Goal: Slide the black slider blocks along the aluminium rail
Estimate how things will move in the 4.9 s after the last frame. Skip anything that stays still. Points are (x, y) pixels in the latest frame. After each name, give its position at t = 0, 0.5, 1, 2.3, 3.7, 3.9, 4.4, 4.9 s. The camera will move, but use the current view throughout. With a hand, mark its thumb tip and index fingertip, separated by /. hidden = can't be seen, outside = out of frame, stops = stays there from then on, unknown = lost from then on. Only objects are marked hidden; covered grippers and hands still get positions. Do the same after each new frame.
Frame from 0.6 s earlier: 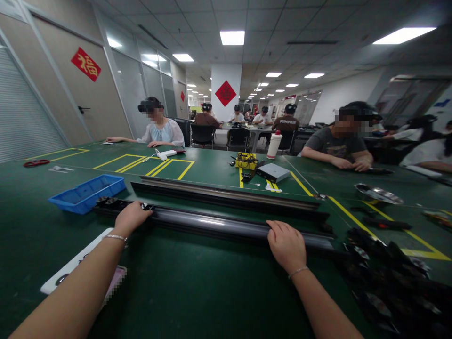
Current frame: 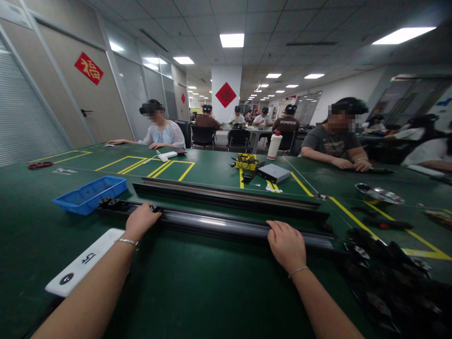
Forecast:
black slider block: (155, 209) (159, 210) (160, 210) (170, 212) (169, 213) (169, 212) (169, 212) (182, 215)
left hand: (160, 212)/(152, 211) (163, 213)/(154, 211) (164, 213)/(155, 212) (172, 214)/(165, 211) (173, 213)/(167, 211) (173, 213)/(167, 211) (174, 214)/(168, 211) (185, 216)/(180, 214)

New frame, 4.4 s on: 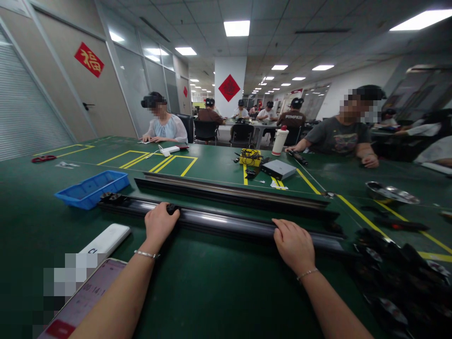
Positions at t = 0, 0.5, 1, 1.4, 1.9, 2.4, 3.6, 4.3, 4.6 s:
black slider block: (172, 208) (185, 211) (185, 212) (189, 212) (190, 213) (194, 214) (224, 221) (238, 223) (242, 224)
left hand: (177, 210)/(170, 207) (188, 212)/(182, 210) (189, 212)/(183, 210) (192, 214)/(187, 210) (193, 215)/(188, 209) (195, 216)/(190, 211) (216, 233)/(217, 220) (223, 240)/(231, 224) (226, 242)/(235, 225)
right hand: (278, 228)/(273, 220) (279, 228)/(273, 221) (278, 228)/(272, 220) (278, 228)/(273, 220) (278, 228)/(272, 220) (279, 228)/(273, 220) (278, 228)/(272, 221) (278, 228)/(272, 219) (257, 238)/(249, 228)

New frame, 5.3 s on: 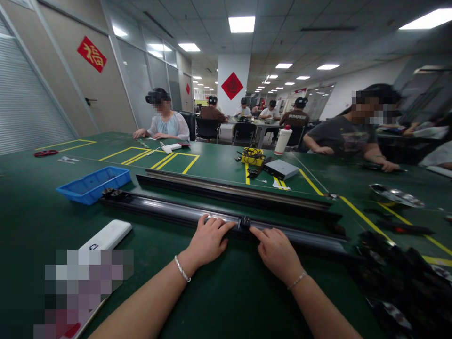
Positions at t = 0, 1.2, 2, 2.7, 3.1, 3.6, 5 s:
black slider block: (244, 223) (258, 226) (267, 228) (281, 231) (294, 233) (302, 233) (359, 243)
right hand: (263, 242)/(249, 229) (273, 237)/(264, 234) (282, 236)/(272, 234) (294, 236)/(287, 240) (308, 238)/(300, 242) (293, 231)/(304, 226) (356, 243)/(365, 238)

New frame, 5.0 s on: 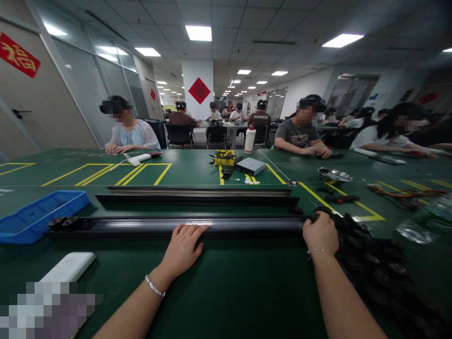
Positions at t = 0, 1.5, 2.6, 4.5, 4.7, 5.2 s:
black slider block: hidden (69, 222) (82, 223) (103, 224) (107, 224) (115, 223)
left hand: (200, 242)/(208, 227) (191, 230)/(187, 220) (104, 220)/(67, 219) (93, 226)/(95, 224) (91, 229)/(97, 225) (95, 228)/(103, 226)
right hand: (310, 218)/(316, 213) (267, 220)/(262, 214) stops

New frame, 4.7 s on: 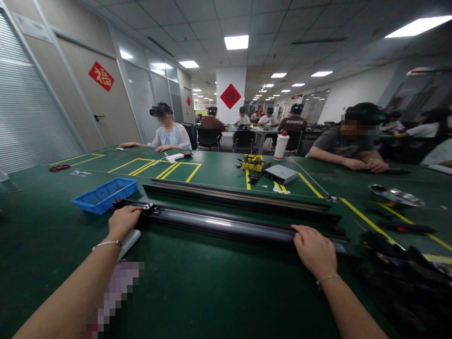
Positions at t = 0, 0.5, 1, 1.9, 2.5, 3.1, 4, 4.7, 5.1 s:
black slider block: (150, 209) (156, 210) (163, 211) (173, 213) (177, 214) (179, 216) (186, 216) (197, 218) (202, 219)
left hand: (139, 211)/(142, 209) (141, 211)/(146, 211) (147, 213)/(154, 212) (156, 222)/(164, 213) (159, 227)/(170, 214) (161, 229)/(175, 213) (169, 225)/(180, 214) (178, 230)/(189, 216) (196, 230)/(196, 218)

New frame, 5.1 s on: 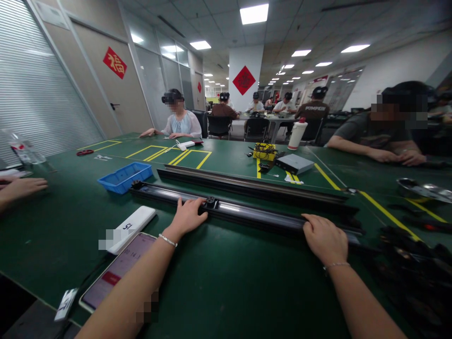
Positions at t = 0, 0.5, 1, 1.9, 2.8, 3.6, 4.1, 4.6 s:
black slider block: (212, 202) (211, 204) (215, 203) (216, 203) (225, 205) (234, 207) (245, 211) (250, 211)
left hand: (206, 213)/(206, 202) (208, 213)/(206, 201) (210, 214)/(208, 202) (211, 216)/(211, 203) (217, 220)/(220, 205) (225, 225)/(229, 208) (236, 228)/(239, 210) (241, 229)/(244, 212)

